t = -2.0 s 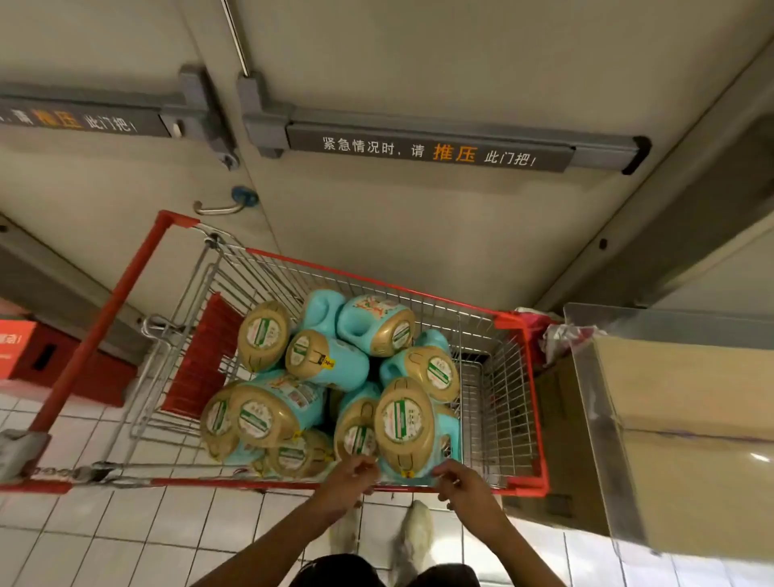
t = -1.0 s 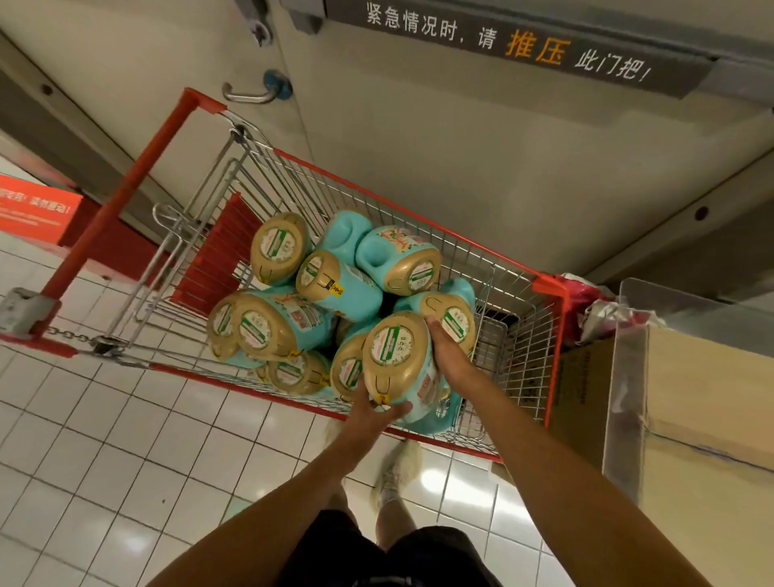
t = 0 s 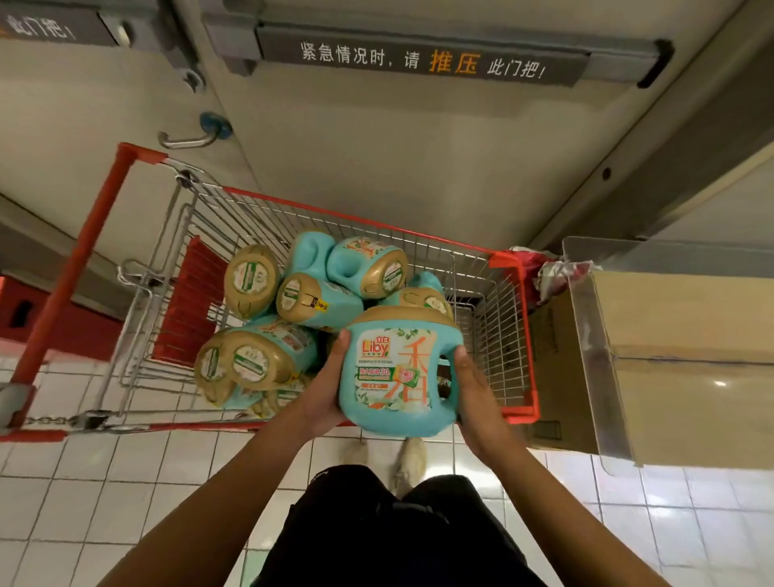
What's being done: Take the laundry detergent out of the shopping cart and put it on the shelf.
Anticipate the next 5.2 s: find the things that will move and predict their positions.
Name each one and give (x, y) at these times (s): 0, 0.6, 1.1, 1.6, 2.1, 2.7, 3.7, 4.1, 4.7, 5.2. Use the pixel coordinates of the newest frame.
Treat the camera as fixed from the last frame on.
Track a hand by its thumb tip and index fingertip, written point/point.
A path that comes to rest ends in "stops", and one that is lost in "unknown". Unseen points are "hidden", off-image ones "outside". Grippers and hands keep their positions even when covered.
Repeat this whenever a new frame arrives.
turquoise detergent jug with gold lid: (400, 372) (480, 451) outside outside outside outside outside outside outside outside
left hand: (342, 331)/(382, 341) (451, 379)/(471, 403) (653, 564)/outside outside outside outside outside outside outside outside
right hand: (460, 346)/(432, 348) (552, 471)/(515, 448) outside outside outside outside outside outside outside outside

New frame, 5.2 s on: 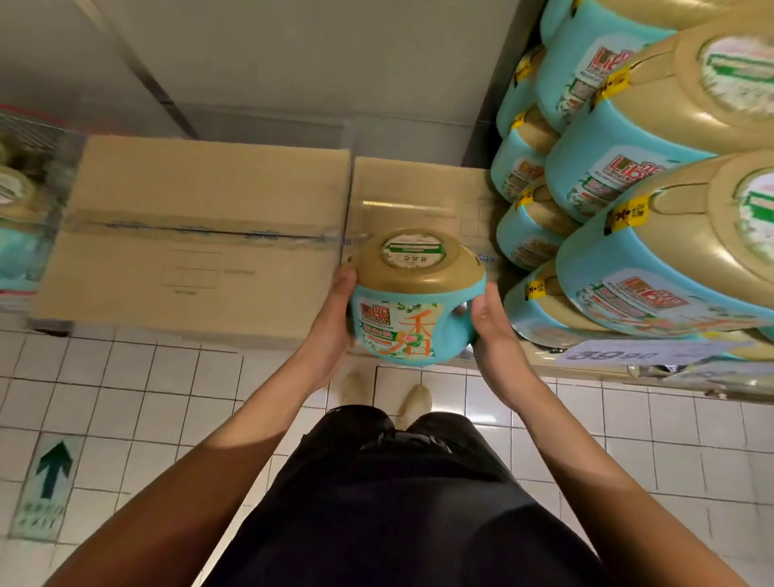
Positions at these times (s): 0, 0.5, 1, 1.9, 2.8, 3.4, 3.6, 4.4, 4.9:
turquoise detergent jug with gold lid: (415, 298) (420, 301) (419, 227) (449, 117) (460, 98) (453, 101) stops
left hand: (350, 268)/(375, 265) (365, 297)/(363, 265) (374, 227)/(365, 199) (404, 114)/(398, 93) (416, 94)/(406, 78) (368, 173)/(373, 165) (351, 190)/(358, 182) (316, 376)/(323, 360) outside/(216, 580)
right hand: (468, 291)/(453, 281) (463, 316)/(462, 290) (456, 233)/(461, 223) (496, 114)/(469, 119) (501, 101)/(474, 109) (471, 184)/(455, 183) (455, 195)/(440, 194) (439, 345)/(422, 344) (359, 476)/(339, 484)

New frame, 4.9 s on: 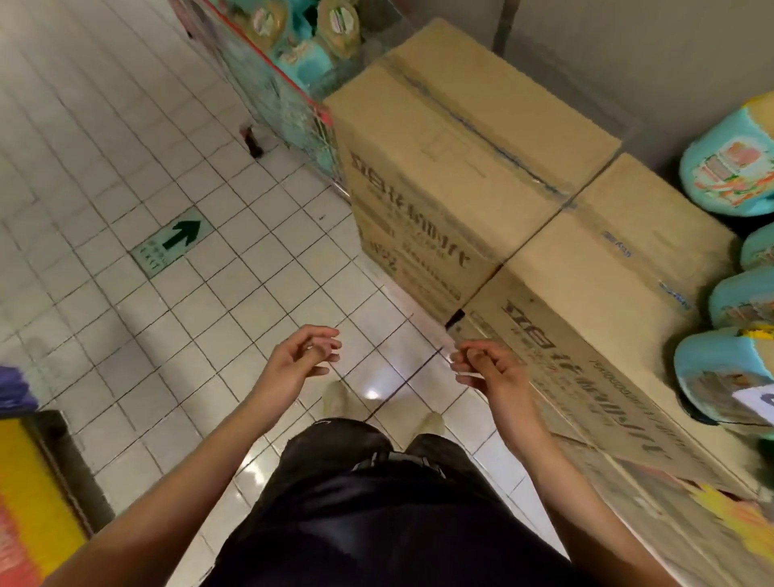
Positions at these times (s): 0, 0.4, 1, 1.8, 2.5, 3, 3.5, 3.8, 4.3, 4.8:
turquoise detergent jug with gold lid: (336, 27) (336, 27) (336, 27) (336, 27) (336, 27) (336, 27) (336, 27) (329, 25) (331, 36) (316, 6)
left hand: (324, 343)/(336, 336) (180, 366)/(194, 353) (106, 262)/(112, 253) (69, 148)/(78, 142) (103, 8)/(110, 2) outside outside outside outside outside
right hand: (474, 356)/(457, 349) (315, 300)/(296, 302) (251, 239)/(235, 244) (164, 76)/(152, 80) (191, 18)/(172, 9) outside outside outside (303, 5)/outside outside

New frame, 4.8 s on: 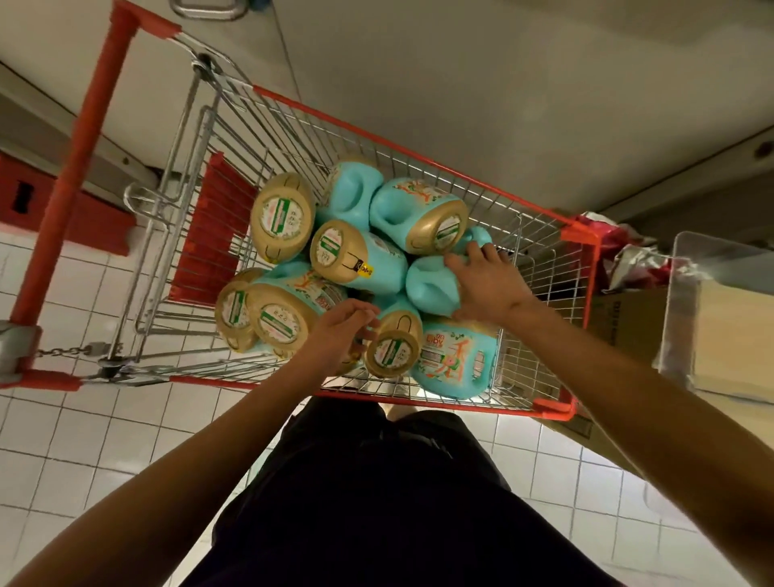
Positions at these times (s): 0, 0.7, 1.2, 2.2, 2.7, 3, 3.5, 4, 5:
turquoise detergent jug with gold lid: (447, 287) (393, 345) (397, 321) (515, 408) (666, 583) outside outside outside outside
left hand: (367, 313)/(377, 316) (371, 279)/(398, 305) (349, 319)/(379, 306) (531, 367)/(525, 373) outside/(730, 585) outside outside outside outside
right hand: (451, 318)/(445, 256) (456, 362)/(432, 345) (481, 315)/(465, 294) (641, 454)/(600, 419) outside outside outside outside outside

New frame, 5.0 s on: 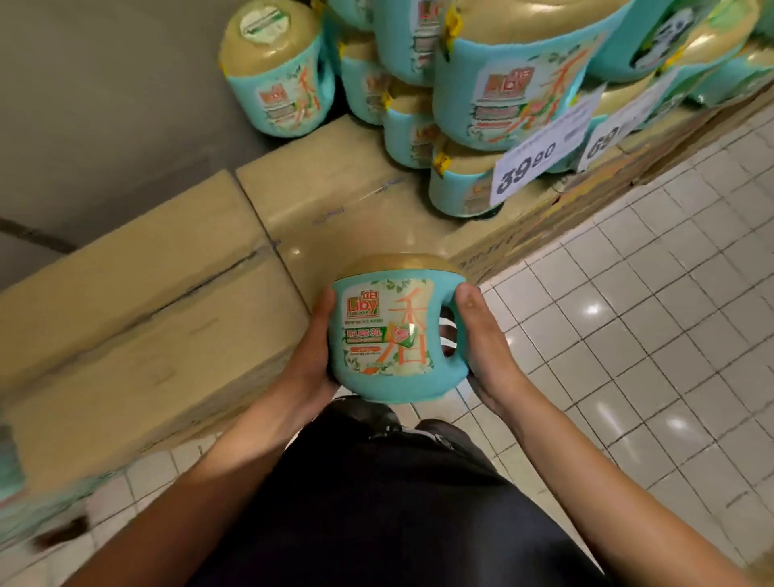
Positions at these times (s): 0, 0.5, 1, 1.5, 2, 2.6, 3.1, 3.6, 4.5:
turquoise detergent jug with gold lid: (399, 328) (280, 193) (245, 102) outside outside outside outside outside outside
left hand: (330, 291)/(374, 302) (245, 182)/(278, 195) (222, 111)/(240, 119) (226, 65)/(184, 25) (226, 33)/outside (240, 37)/outside (244, 4)/outside (254, 19)/outside (263, 73)/(209, 17)
right hand: (458, 284)/(435, 298) (328, 146)/(328, 179) (288, 35)/(289, 66) outside outside (241, 32)/outside (258, 21)/outside (261, 27)/outside (263, 31)/outside

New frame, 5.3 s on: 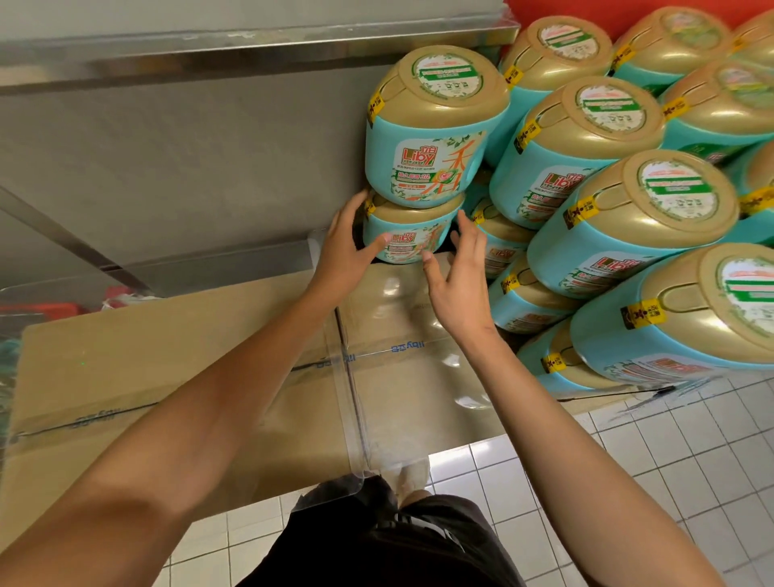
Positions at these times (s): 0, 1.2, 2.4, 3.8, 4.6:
left hand: (390, 234)/(367, 196) outside outside outside outside
right hand: (428, 251)/(461, 214) outside outside outside outside

